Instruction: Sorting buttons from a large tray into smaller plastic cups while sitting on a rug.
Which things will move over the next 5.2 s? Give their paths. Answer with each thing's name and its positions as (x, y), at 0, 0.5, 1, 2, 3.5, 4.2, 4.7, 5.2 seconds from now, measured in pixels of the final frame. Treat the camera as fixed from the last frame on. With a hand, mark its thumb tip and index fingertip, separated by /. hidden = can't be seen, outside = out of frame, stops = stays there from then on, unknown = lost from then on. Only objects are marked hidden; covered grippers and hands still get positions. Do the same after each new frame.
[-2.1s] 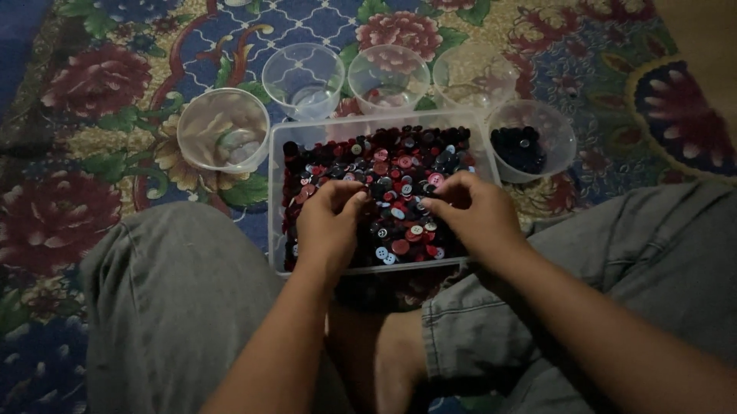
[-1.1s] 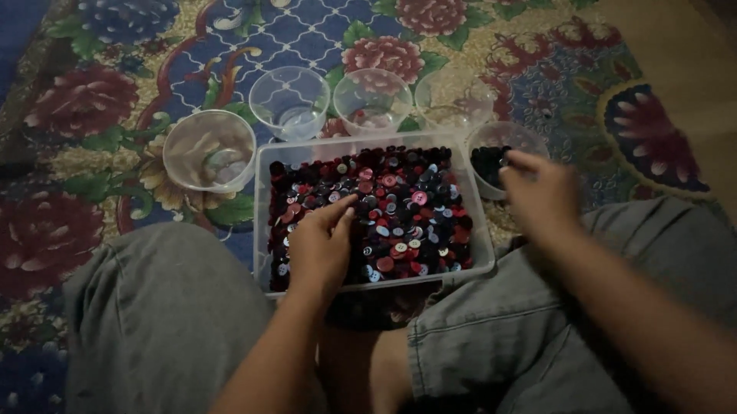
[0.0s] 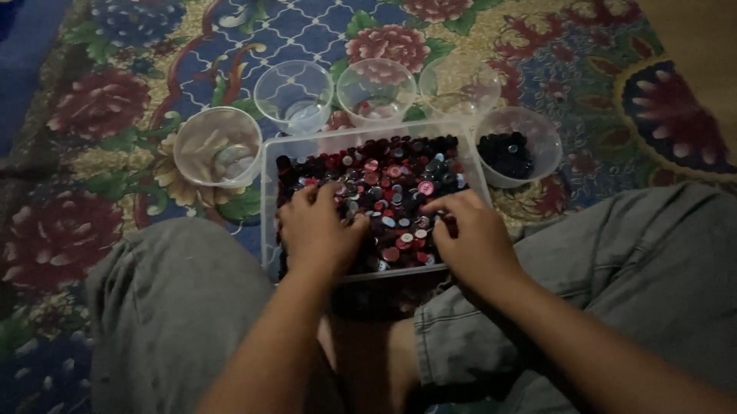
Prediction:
small dark button: hidden hidden hidden hidden hidden hidden (407, 195) (428, 191)
left hand: (360, 218)/(339, 191) (390, 239)/(339, 209) (388, 240)/(341, 206) (362, 213)/(353, 192) (360, 206)/(360, 205) (383, 205)/(379, 194) (379, 201)/(378, 195) (382, 208)/(382, 206)
right hand: (442, 227)/(426, 216) (417, 234)/(427, 220) (372, 219)/(398, 226) (412, 219)/(409, 202) (434, 203)/(427, 196) (410, 202)/(409, 190) (414, 202)/(415, 194) (435, 191)/(438, 188)

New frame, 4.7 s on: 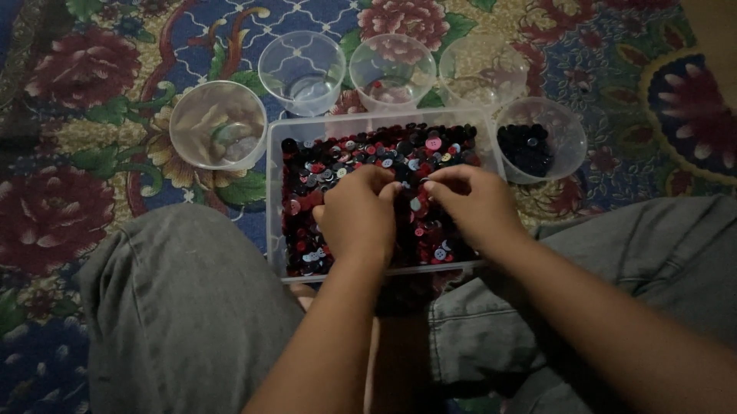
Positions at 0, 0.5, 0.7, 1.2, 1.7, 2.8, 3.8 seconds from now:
small dark button: (423, 183) (447, 180) (450, 186) hidden hidden hidden hidden
left hand: (395, 190)/(392, 183) (399, 198)/(398, 195) (404, 198)/(402, 195) (413, 205)/(411, 200) (419, 184)/(416, 184) (349, 186)/(355, 175) (416, 195)/(423, 189)
right hand: (431, 192)/(431, 183) (455, 181)/(456, 177) (460, 187)/(458, 182) (498, 164)/(494, 161) (477, 197)/(459, 185) (385, 223)/(357, 189) (441, 202)/(442, 193)

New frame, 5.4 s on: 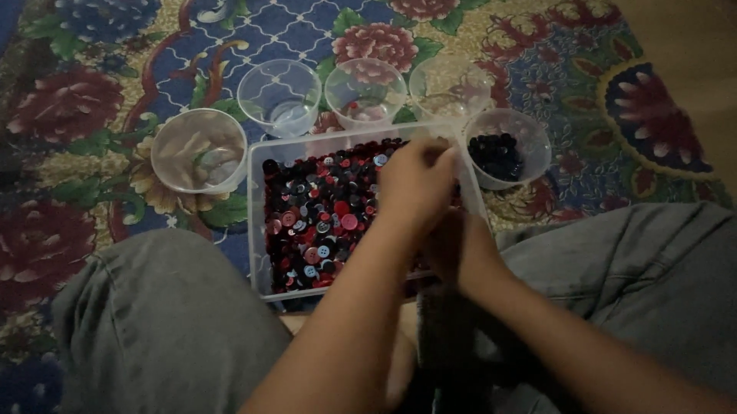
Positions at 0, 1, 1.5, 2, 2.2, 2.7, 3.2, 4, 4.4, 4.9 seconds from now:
small dark button: hidden hidden hidden hidden hidden hidden hidden (400, 212) (430, 185) hidden
handful of mixed buttons: hidden (382, 228) (382, 191) hidden hidden hidden hidden hidden hidden hidden
left hand: (453, 155)/(449, 155) (402, 269)/(339, 216) (360, 200)/(323, 179) (360, 223)/(363, 210) (367, 223)/(364, 207) (380, 185)/(375, 177) (385, 184)/(383, 184) (400, 225)/(399, 214) (393, 226)/(392, 209) (338, 201)/(330, 183)
right hand: (445, 220)/(436, 216) (378, 234)/(389, 246) (428, 158)/(429, 166) (426, 207)/(422, 191) (412, 212)/(416, 197) (413, 207)/(415, 204) (414, 197)/(420, 196) (413, 215)/(408, 202) (438, 195)/(434, 184) (457, 160)/(454, 149)

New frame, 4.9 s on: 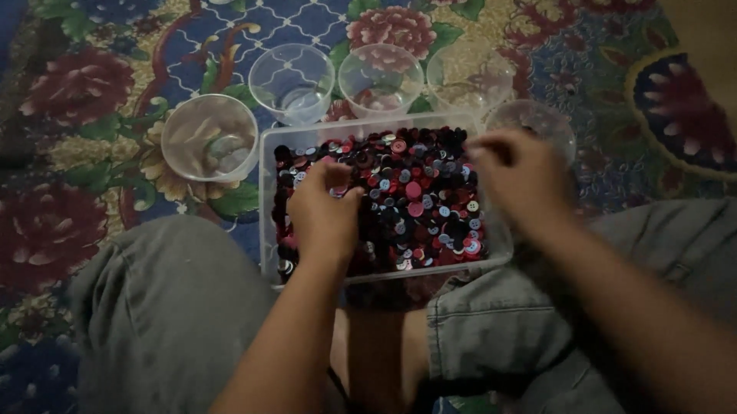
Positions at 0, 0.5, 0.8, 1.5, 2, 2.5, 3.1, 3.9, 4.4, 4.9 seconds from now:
small black button: hidden hidden hidden hidden (469, 154) (517, 206) stops
left hand: (357, 195)/(349, 176) (368, 167)/(364, 159) (371, 177)/(371, 173) (382, 205)/(384, 202) (479, 162)/(469, 160) (406, 171)/(402, 167) (412, 173)/(409, 175) (468, 156)/(463, 156) (362, 213)/(353, 189) (350, 203)/(340, 173)
right hand: (480, 156)/(477, 145) (437, 180)/(436, 172) (447, 184)/(445, 173) (535, 164)/(568, 134) (473, 214)/(458, 203) (429, 181)/(423, 164) (436, 184)/(427, 173) (528, 197)/(515, 177) (429, 198)/(444, 159) (382, 254)/(361, 231)

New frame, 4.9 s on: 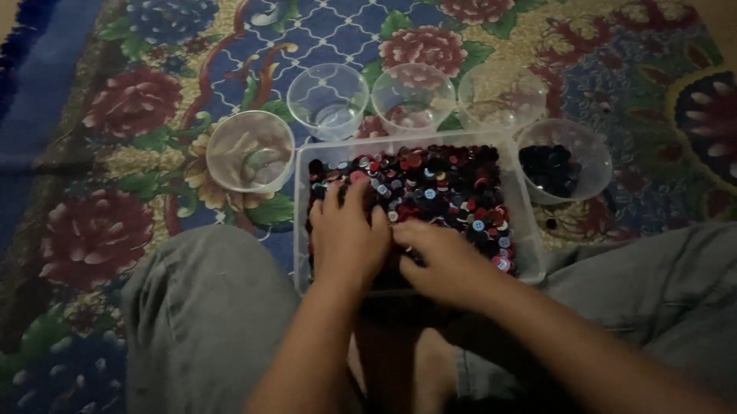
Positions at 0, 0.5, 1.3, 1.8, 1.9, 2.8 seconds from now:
left hand: (375, 215)/(365, 185) (404, 269)/(369, 229) (389, 199)/(376, 186) (386, 201)/(382, 191) (389, 201)/(390, 202) (399, 221)/(397, 216)
right hand: (405, 265)/(384, 242) (448, 262)/(453, 244) (449, 199)/(457, 193) (468, 213)/(465, 187) (463, 217)/(460, 195) (446, 200)/(447, 189)

